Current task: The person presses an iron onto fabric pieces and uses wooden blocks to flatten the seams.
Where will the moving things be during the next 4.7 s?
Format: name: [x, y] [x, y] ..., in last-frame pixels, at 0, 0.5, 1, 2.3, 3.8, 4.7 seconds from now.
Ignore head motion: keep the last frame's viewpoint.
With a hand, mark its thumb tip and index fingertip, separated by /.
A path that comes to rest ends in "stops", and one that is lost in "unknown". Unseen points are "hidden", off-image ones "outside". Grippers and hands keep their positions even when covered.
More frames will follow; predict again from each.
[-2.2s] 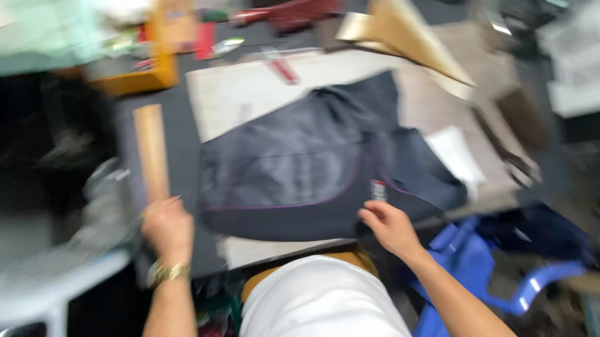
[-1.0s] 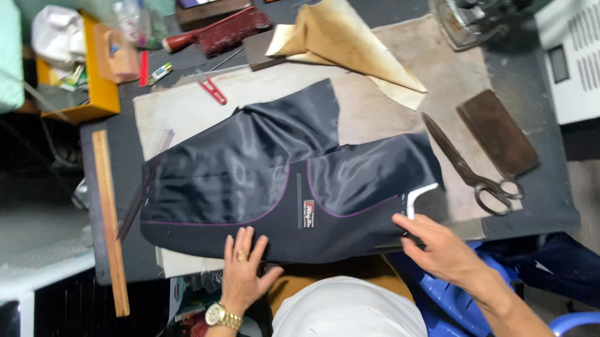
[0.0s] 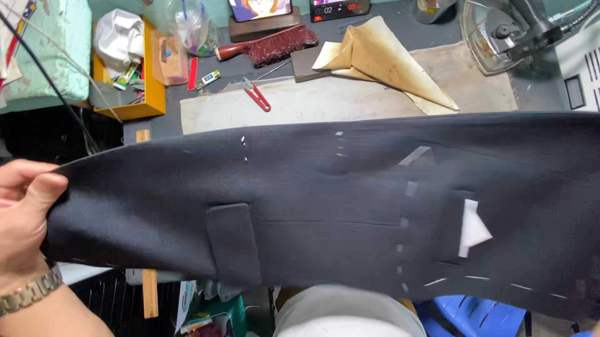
dark navy jacket panel: [328, 206] [289, 224] [288, 217] [303, 205] [317, 206] [315, 206]
left hand: [67, 175]/[65, 174] [185, 191]/[172, 189] [326, 177]/[322, 158] [376, 169]/[378, 158] [403, 198]/[410, 177] [400, 195]/[402, 174]
right hand: [599, 160]/[586, 160] [447, 177]/[454, 169] [490, 178]/[505, 168] [415, 186]/[413, 171] [421, 204]/[415, 198] [413, 195]/[410, 187]

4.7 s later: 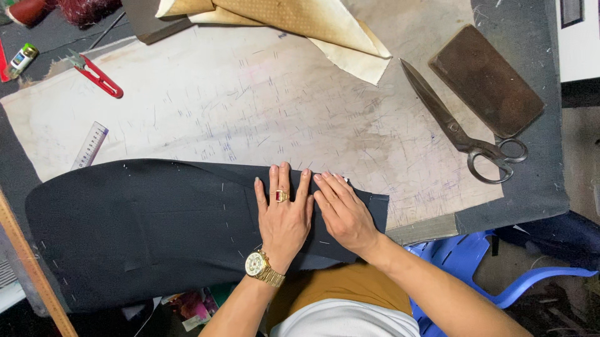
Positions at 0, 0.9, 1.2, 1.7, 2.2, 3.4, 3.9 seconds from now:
dark navy jacket panel: [197, 229] [196, 226] [196, 224] [196, 228] [193, 226] [167, 234] [167, 234]
scorched cream pressing cloth: [305, 21] [305, 21] [305, 21] [305, 21] [305, 21] [168, 213] outside
left hand: [310, 196]/[308, 170] [308, 196]/[307, 170] [306, 193]/[303, 167] [304, 198]/[293, 171] [309, 202]/[291, 172] [303, 205]/[290, 180] [289, 194]/[281, 167]
right hand: [319, 201]/[315, 191] [318, 203]/[312, 189] [316, 203]/[310, 188] [316, 205]/[308, 189] [312, 212]/[307, 192] [295, 241]/[292, 230] [389, 130]/[390, 110]

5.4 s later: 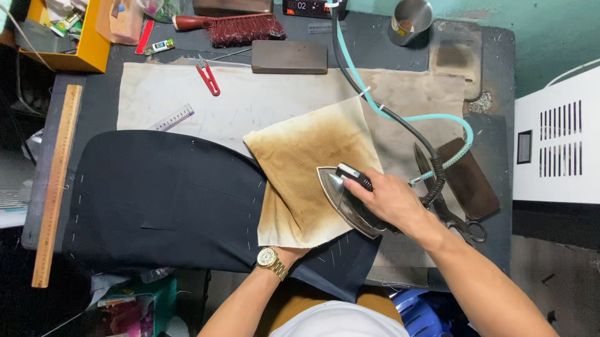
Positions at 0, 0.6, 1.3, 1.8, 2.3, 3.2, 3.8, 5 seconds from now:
steam iron with black handle: [358, 198] [349, 209] [366, 200] [367, 185] [366, 182] [331, 177] [329, 179] [314, 171]
left hand: [287, 206]/[300, 190] [311, 206]/[332, 186] [279, 178]/[286, 164] [304, 201]/[310, 180] [301, 202]/[305, 179] [228, 151]/[231, 159] [293, 190]/[293, 173] [283, 194]/[286, 172]
right hand: [349, 181]/[367, 186] [345, 209]/[367, 212] [351, 218]/[360, 214] [356, 214]/[359, 208] [349, 210]/[359, 209] [319, 205]/[345, 211] [317, 205]/[344, 210] [308, 198]/[334, 204]

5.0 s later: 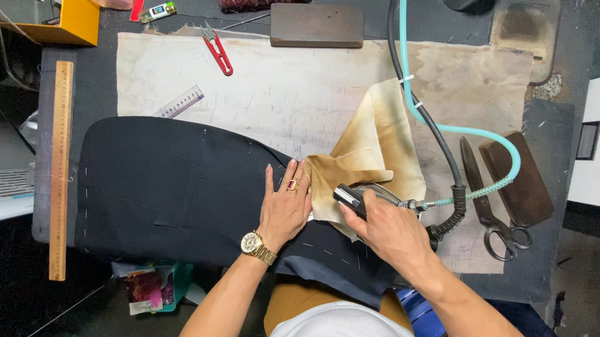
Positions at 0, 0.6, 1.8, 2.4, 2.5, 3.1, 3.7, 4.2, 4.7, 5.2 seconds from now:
scorched cream pressing cloth: [367, 154] [355, 154] [356, 154] [356, 154] [356, 154] [356, 154] [356, 154] [356, 154] [356, 154] [349, 146]
steam iron with black handle: [367, 202] [354, 196] [362, 202] [351, 197] [345, 192] [334, 184] [324, 179] [320, 176] [319, 180] [332, 181]
left hand: [309, 193]/[312, 168] [299, 162]/[287, 150] [302, 188]/[307, 165] [292, 188]/[298, 159] [285, 193]/[293, 157] [248, 158]/[248, 133] [244, 157]/[243, 131] [242, 157]/[241, 131] [239, 155]/[240, 133] [279, 199]/[280, 209]
right hand: [342, 208]/[370, 212] [328, 203]/[358, 207] [337, 207]/[364, 210] [325, 201]/[354, 204] [319, 198]/[349, 201] [311, 193]/[341, 196] [302, 182]/[332, 187] [302, 178]/[334, 185] [307, 181]/[337, 187] [312, 184]/[343, 189]

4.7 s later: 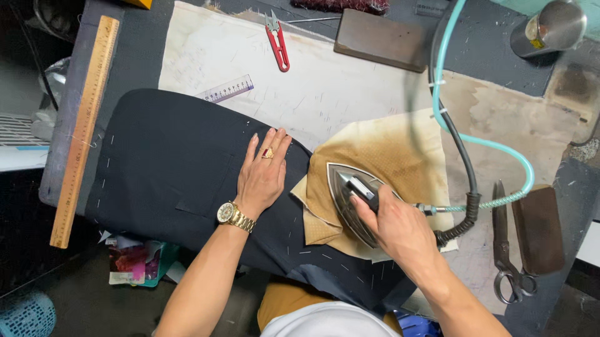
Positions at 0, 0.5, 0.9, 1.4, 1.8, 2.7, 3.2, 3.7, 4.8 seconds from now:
steam iron with black handle: [366, 200] [378, 204] [375, 204] [363, 195] [355, 190] [338, 177] [342, 177] [346, 173] [350, 168]
left hand: [282, 157]/[289, 135] [330, 216]/[325, 223] [287, 160]/[288, 135] [286, 159]/[288, 133] [281, 156]/[284, 130] [275, 155]/[275, 125] [273, 153]/[270, 122] [148, 105]/[141, 104] [279, 151]/[281, 123]
right hand: [355, 200]/[381, 210] [359, 204]/[386, 213] [357, 203]/[383, 212] [346, 192]/[372, 201] [338, 187]/[363, 194] [323, 169]/[350, 180] [326, 172]/[353, 183] [325, 166]/[354, 178] [329, 167]/[353, 178]

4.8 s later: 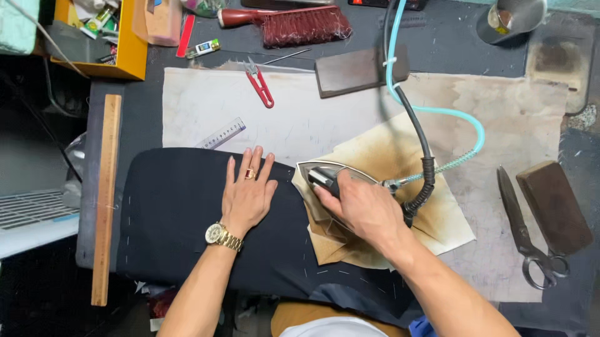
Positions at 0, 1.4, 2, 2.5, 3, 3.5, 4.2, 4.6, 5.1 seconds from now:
steam iron with black handle: [339, 189] [346, 191] [419, 240] [430, 241] [438, 249] [488, 303] [571, 159] [522, 113] [528, 109]
brown wooden block, square corners: [360, 70] [376, 67] [339, 199] [333, 197] stops
brown wooden block, rounded corners: [555, 208] [555, 208] [555, 208] [555, 208] [554, 188] [415, 250] [402, 247] [407, 248] [408, 248]
left hand: [276, 183]/[272, 157] [366, 95]/[371, 60] [310, 206]/[334, 193] [459, 173]/[482, 170] [514, 195]/[563, 173] [398, 264]/[426, 244] [409, 261]/[407, 237] [414, 261]/[414, 240] [414, 262]/[416, 241]
right hand: [318, 193]/[346, 197] [319, 196]/[348, 194] [405, 252]/[426, 253] [406, 252]/[420, 246] [412, 259]/[437, 255] [467, 304]/[492, 311] [578, 130]/[585, 145] [521, 74]/[533, 85] [507, 209]/[524, 195]

